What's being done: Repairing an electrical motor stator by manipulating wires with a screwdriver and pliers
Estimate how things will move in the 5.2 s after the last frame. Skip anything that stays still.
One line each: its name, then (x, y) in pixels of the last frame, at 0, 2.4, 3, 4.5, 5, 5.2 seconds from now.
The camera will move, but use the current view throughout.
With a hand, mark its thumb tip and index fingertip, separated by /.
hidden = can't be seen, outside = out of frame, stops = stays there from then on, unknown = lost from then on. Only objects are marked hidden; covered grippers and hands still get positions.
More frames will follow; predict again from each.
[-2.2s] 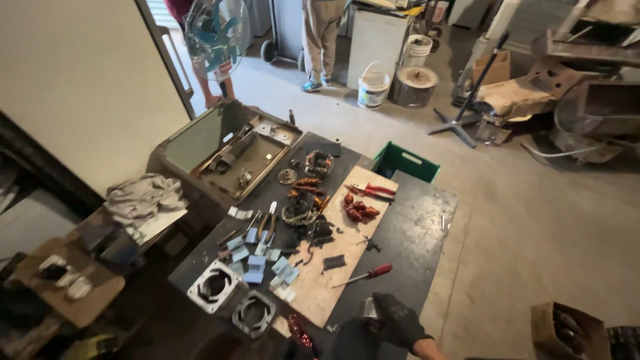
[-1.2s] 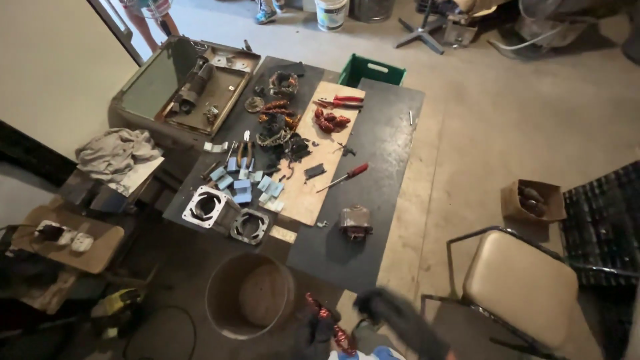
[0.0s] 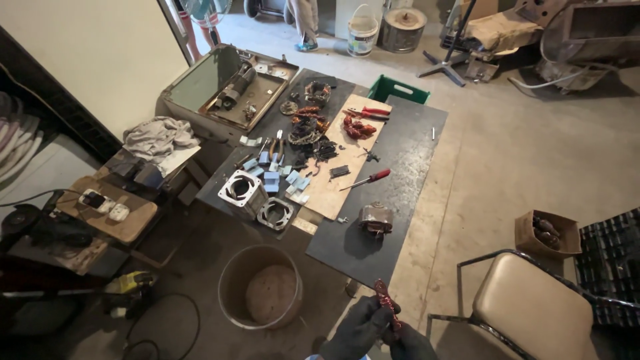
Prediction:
wound copper wire bundle: (388, 306) (409, 292) (404, 286) (392, 287) (383, 277) (387, 280)
left hand: (389, 305)/(395, 307) (417, 288)/(415, 298) (411, 281)/(396, 297) (401, 281)/(389, 293) (389, 273)/(386, 285) (390, 274)/(388, 283)
right hand: (401, 322)/(388, 322) (418, 310)/(420, 329) (412, 306)/(407, 318) (404, 297)/(395, 312) (395, 293)/(388, 292) (390, 299)/(393, 290)

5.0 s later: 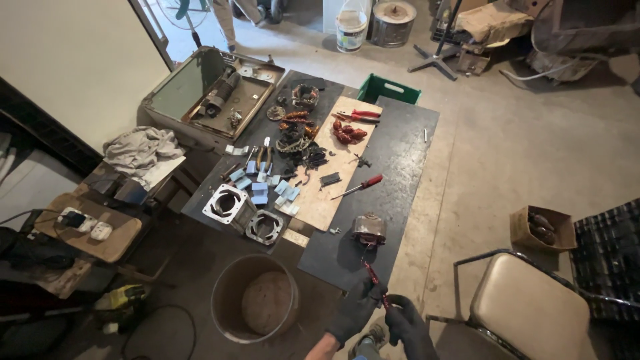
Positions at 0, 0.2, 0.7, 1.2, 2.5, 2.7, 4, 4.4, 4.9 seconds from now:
wound copper wire bundle: (378, 286) (382, 289) (383, 291) (382, 290) (387, 287) (381, 284) (382, 284) (383, 286) (392, 290)
left hand: (384, 282)/(381, 295) (385, 284)/(384, 292) (388, 285)/(384, 300) (388, 286)/(384, 300) (395, 284)/(379, 296) (388, 285)/(381, 294) (389, 282)/(382, 296) (389, 284)/(385, 288) (400, 288)/(389, 297)
right hand: (391, 302)/(383, 301) (385, 308)/(388, 298) (388, 311)/(390, 299) (389, 313)/(392, 298) (401, 302)/(398, 316) (397, 297)/(393, 313) (396, 296)/(381, 314) (397, 322)/(395, 300) (402, 297)/(398, 323)

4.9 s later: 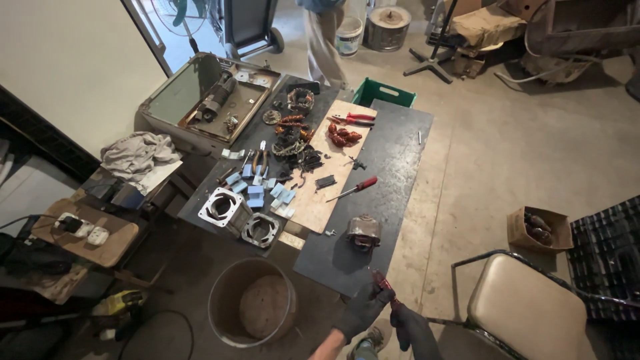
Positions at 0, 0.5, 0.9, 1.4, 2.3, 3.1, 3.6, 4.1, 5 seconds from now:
wound copper wire bundle: (386, 291) (381, 287) (385, 286) (389, 278) (395, 275) (391, 265) (384, 264) (369, 275) (372, 284)
left hand: (394, 289)/(383, 298) (387, 283)/(381, 290) (390, 282)/(384, 293) (395, 276)/(386, 287) (400, 274)/(399, 272) (396, 259)/(389, 264) (390, 259)/(382, 268) (377, 277)/(369, 274) (368, 286)/(365, 293)
right hand: (397, 298)/(393, 324) (394, 299)/(390, 306) (394, 305)/(391, 299) (405, 293)/(409, 307) (410, 288)/(398, 302) (409, 275)/(391, 286) (399, 269)/(386, 279) (390, 272)/(380, 283) (384, 281)/(383, 293)

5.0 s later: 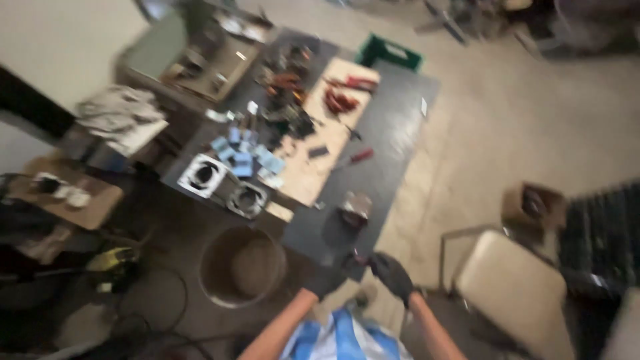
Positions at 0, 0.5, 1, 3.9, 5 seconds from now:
wound copper wire bundle: (360, 259) (359, 261) (359, 257) hidden (365, 242)
yellow-and-black cutting pliers: (250, 122) (250, 122) (250, 122) (246, 98) (394, 263)
right hand: (372, 257)/(370, 268) (368, 254)/(368, 256) (365, 247)/(363, 254) (234, 98)/(251, 106) (399, 275)/(400, 268)

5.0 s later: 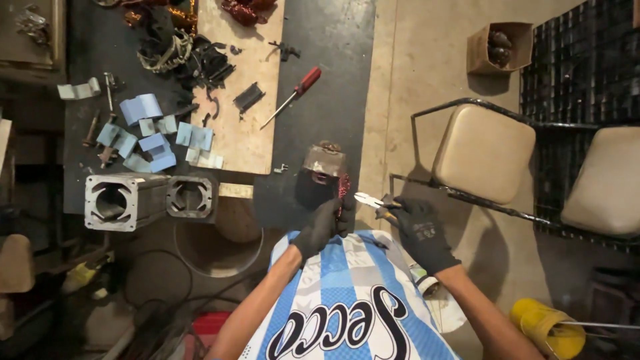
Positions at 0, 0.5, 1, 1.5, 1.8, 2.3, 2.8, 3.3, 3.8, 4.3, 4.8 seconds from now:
wound copper wire bundle: (343, 193) (342, 191) (342, 190) (343, 195) (342, 201) (342, 207) (346, 200) (347, 192) (346, 190) (344, 191) (339, 187)
yellow-and-black cutting pliers: (380, 207) (373, 216) (366, 209) (364, 208) (363, 212) (366, 219) (367, 216) (364, 214) (357, 213) (377, 190) (377, 187)
left hand: (346, 197)/(351, 205) (338, 199)/(340, 209) (335, 198)/(336, 206) (340, 197)/(339, 211) (339, 206)/(331, 218) (338, 208)/(322, 224) (339, 205)/(333, 215) (334, 197)/(336, 206) (338, 195)/(338, 205) (334, 195)/(342, 205) (329, 187)/(329, 201)
right hand: (389, 219)/(388, 209) (393, 234)/(379, 220) (393, 231)/(383, 234) (393, 225)/(385, 226) (392, 226)/(388, 228) (383, 231)/(381, 231) (389, 225)/(386, 226) (376, 216)/(370, 227) (360, 222)/(356, 236) (370, 206)/(363, 206) (367, 201)/(362, 201)

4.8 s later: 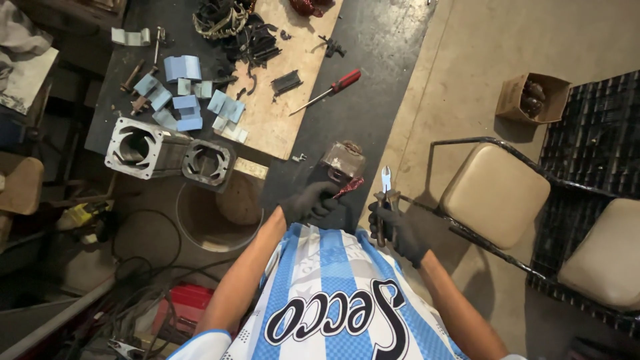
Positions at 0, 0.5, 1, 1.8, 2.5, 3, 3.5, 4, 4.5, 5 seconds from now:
wound copper wire bundle: (349, 188) (352, 187) (344, 182) (337, 178) (342, 186) (343, 190) (353, 191) (364, 192) (372, 205) (368, 206)
yellow-and-black cutting pliers: (386, 196) (386, 182) (393, 158) (391, 161) (332, 122) stops
red-handled long-nose pliers: hidden hidden hidden hidden hidden outside outside (404, 60) (400, 244) (386, 234)
left hand: (339, 185)/(336, 199) (348, 184)/(342, 203) (337, 177)/(337, 197) (334, 175)/(332, 193) (335, 180)/(331, 201) (356, 200)/(350, 208) (355, 136)/(357, 151) (361, 195)/(376, 191) (372, 219)/(381, 209) (350, 225)/(361, 208)
right hand: (374, 208)/(368, 207) (372, 196)/(370, 194) (379, 172)/(379, 169) (379, 175)/(379, 173) (340, 135)/(338, 109) (330, 99)/(324, 80) outside (402, 115)/(403, 116) (389, 287)/(388, 256) (379, 275)/(377, 247)

